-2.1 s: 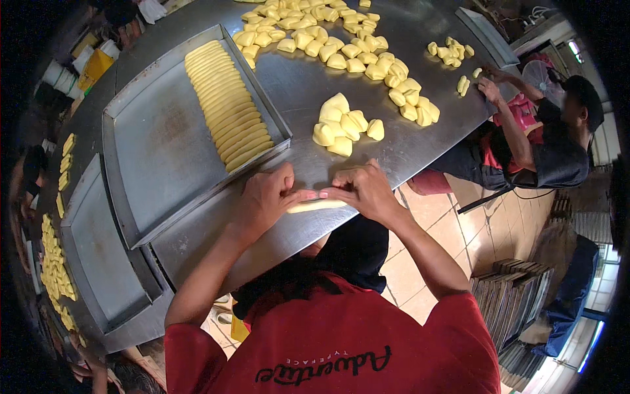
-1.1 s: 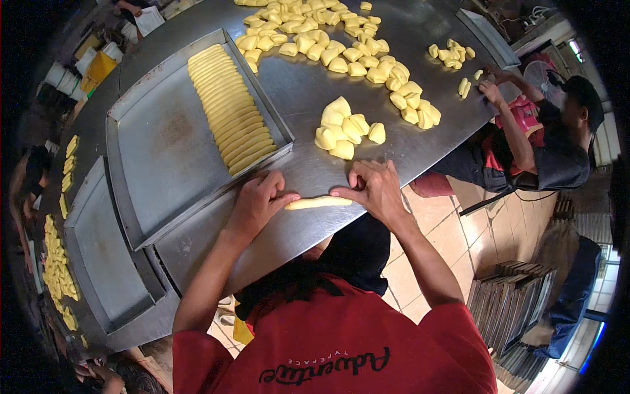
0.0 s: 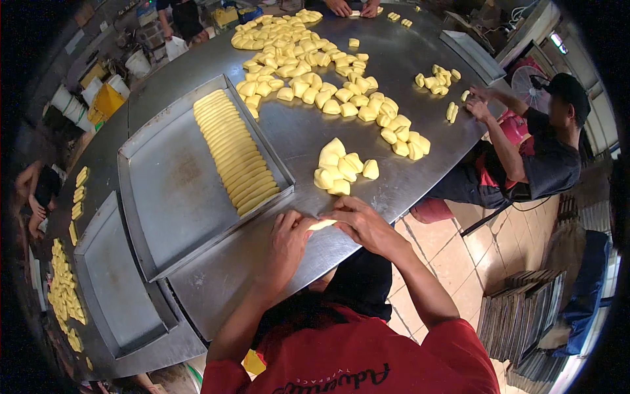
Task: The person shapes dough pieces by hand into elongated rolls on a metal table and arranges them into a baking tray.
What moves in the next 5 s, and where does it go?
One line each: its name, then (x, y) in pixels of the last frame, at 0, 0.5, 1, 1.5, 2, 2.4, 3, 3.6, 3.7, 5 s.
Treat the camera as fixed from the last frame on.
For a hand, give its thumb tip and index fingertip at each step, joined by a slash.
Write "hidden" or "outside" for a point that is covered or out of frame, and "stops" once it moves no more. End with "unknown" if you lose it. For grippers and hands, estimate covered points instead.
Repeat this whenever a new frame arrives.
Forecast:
yellow dough piece: (370, 169) (370, 169) (352, 212) (331, 237) (325, 241) (325, 244) (325, 260) (322, 254) stops
left hand: (309, 234)/(315, 220) (327, 244)/(329, 214) (322, 243)/(319, 222) (325, 235)/(316, 217) (319, 243)/(325, 229) (321, 255)/(327, 233) (311, 260)/(312, 248) (313, 253)/(305, 249) (317, 255)/(306, 250) (321, 250)/(304, 244)
right hand: (336, 227)/(325, 215) (353, 205)/(343, 191) (355, 214)/(362, 200) (329, 249)/(326, 224) (339, 244)/(333, 229) (333, 253)/(329, 232) (335, 257)/(331, 249) (335, 249)/(335, 240) (334, 251)/(338, 242) (337, 248)/(350, 239)

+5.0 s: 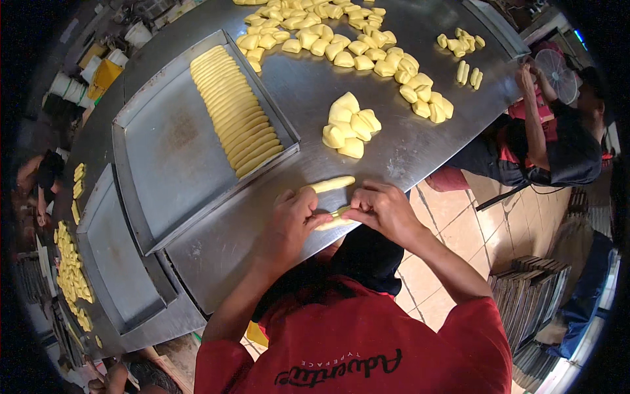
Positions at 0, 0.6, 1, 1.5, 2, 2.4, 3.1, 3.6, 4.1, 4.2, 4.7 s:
yellow dough roll: (329, 184) (329, 184) (329, 184) (329, 184) (329, 184) (329, 184) (319, 186) (319, 176) (314, 179) (315, 176) (319, 179)
yellow dough piece: (335, 220) (337, 220) (338, 214) (336, 213) (332, 209) (333, 207) (329, 194) (324, 185) stops
yellow dough piece: (370, 120) (370, 120) (370, 120) (370, 120) (370, 120) (370, 120) (370, 120) (370, 120) (370, 120) (370, 120) (399, 132)
left hand: (330, 217)/(310, 210) (336, 214)/(318, 204) (335, 215)/(304, 199) (334, 211)/(302, 193) (313, 207)/(288, 201) (312, 205)/(287, 202) (311, 206)/(307, 187) (305, 194)/(304, 175) (351, 207)/(347, 170) (359, 208)/(356, 171) (358, 184)/(357, 166)
right hand: (347, 215)/(362, 205) (344, 215)/(356, 205) (345, 213)/(368, 200) (341, 209)/(368, 198) (346, 198)/(375, 190) (353, 194)/(378, 188) (350, 199)/(345, 178) (348, 187)/(337, 167) (367, 155)/(361, 140) (376, 126)/(376, 111) (397, 125)/(411, 120)

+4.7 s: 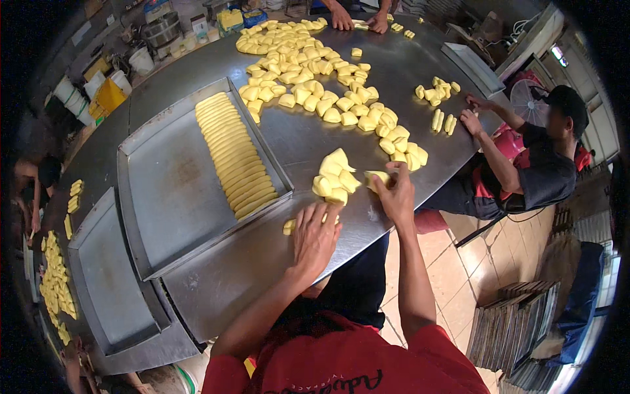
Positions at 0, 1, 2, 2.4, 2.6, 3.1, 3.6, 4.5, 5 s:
yellow dough piece: (377, 180) (322, 245) (319, 261) (321, 259) (316, 262) (320, 259) stops
left hand: (341, 228)/(340, 212) (318, 249)/(317, 228) (315, 263)/(318, 254) (306, 254)/(311, 250) (307, 262)/(305, 257) (307, 253)/(288, 244) (312, 258)/(295, 248) (314, 257)/(294, 247) (313, 251)/(290, 243)
right hand: (375, 175)/(388, 169) (332, 247)/(332, 232) (329, 262)/(325, 251) (325, 263)/(324, 253) (324, 258)/(323, 249) (327, 251)/(345, 233) (331, 254)/(348, 248) (338, 260)/(348, 252) (330, 248)/(351, 240)

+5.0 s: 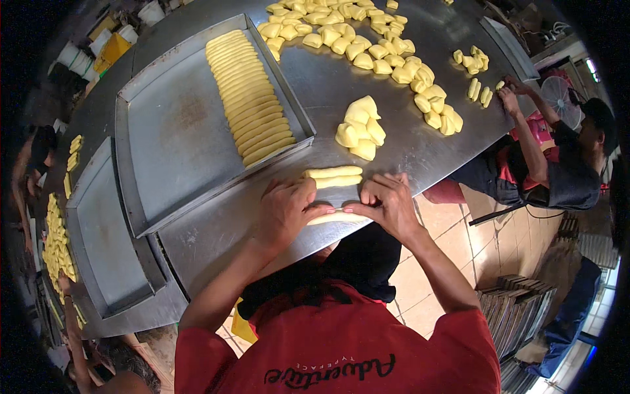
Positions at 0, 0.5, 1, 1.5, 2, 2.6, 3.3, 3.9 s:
yellow dough roll: (333, 171) (333, 171) (333, 171) (333, 171) (333, 171) (329, 171) (291, 197) (161, 199)
yellow dough piece: (334, 181) (334, 181) (334, 181) (334, 181) (334, 181) (329, 181) (294, 212) (162, 207)
yellow dough piece: (337, 217) (336, 213) (336, 210) (335, 209) (337, 195) (333, 189) (296, 226) (163, 215)
left hand: (330, 209)/(305, 197) (334, 210)/(303, 193) (321, 205)/(293, 196) (313, 201)/(290, 198) (312, 207)/(312, 196) (314, 190)/(308, 165) (287, 204)/(288, 178) (158, 212)/(153, 203)
right hand: (349, 208)/(374, 201) (344, 209)/(371, 203) (349, 205)/(374, 202) (349, 199)/(372, 194) (356, 204)/(353, 189) (357, 192)/(356, 163) (323, 199)/(310, 182) (188, 192)/(182, 179)

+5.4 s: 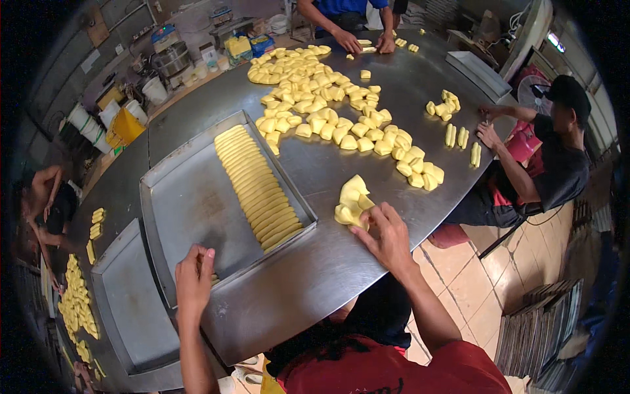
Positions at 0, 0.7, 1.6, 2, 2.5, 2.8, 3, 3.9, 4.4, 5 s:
yellow dough piece: (360, 221) (354, 273) (346, 268) (342, 266) (348, 274) (349, 281) (346, 277) stops
left hand: (218, 254)/(216, 265) (341, 271)/(342, 258) (342, 270)/(346, 254) (345, 273)/(346, 256) (340, 269)/(342, 264) (342, 279)/(337, 273) (337, 275)/(331, 270) (335, 268)/(320, 256) (340, 271)/(327, 259) (343, 271)/(330, 261)
right hand: (350, 232)/(359, 218) (351, 282)/(349, 261) (355, 269)/(352, 256) (354, 276)/(352, 259) (361, 269)/(356, 262) (354, 274)/(354, 270) (358, 272)/(359, 267) (363, 267)/(379, 261) (363, 265)/(377, 261) (355, 272)/(369, 265)

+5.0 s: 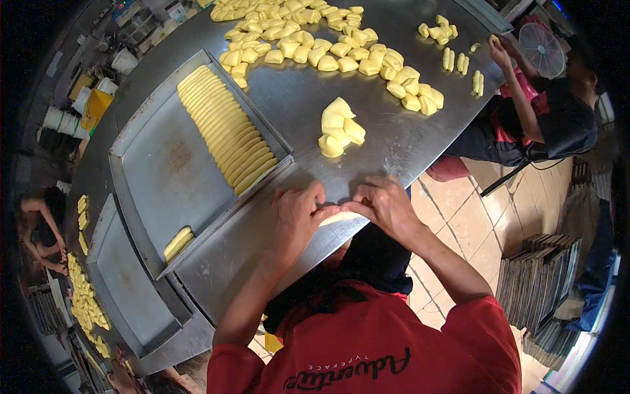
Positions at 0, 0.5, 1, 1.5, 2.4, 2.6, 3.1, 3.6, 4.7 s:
yellow dough piece: (341, 216) (336, 214) (332, 211) (335, 207) (325, 194) (320, 192) (325, 191) hidden (324, 192)
yellow dough piece: (354, 131) (354, 131) (354, 131) (354, 131) (354, 131) (349, 132) (389, 148) (345, 192) (322, 216)
left hand: (332, 210)/(316, 200) (329, 206)/(300, 197) (326, 204)/(297, 195) (318, 203)/(294, 199) (319, 210)/(314, 188) (348, 218)/(341, 181) (306, 219)/(304, 201) (339, 198)/(337, 180) (331, 220)/(332, 206)
right hand: (346, 210)/(361, 202) (341, 204)/(366, 194) (336, 203)/(360, 191) (343, 203)/(368, 190) (351, 195)/(336, 182) (361, 140)/(359, 129) (389, 153)/(397, 143) (354, 197)/(359, 174) (344, 222)/(336, 205)

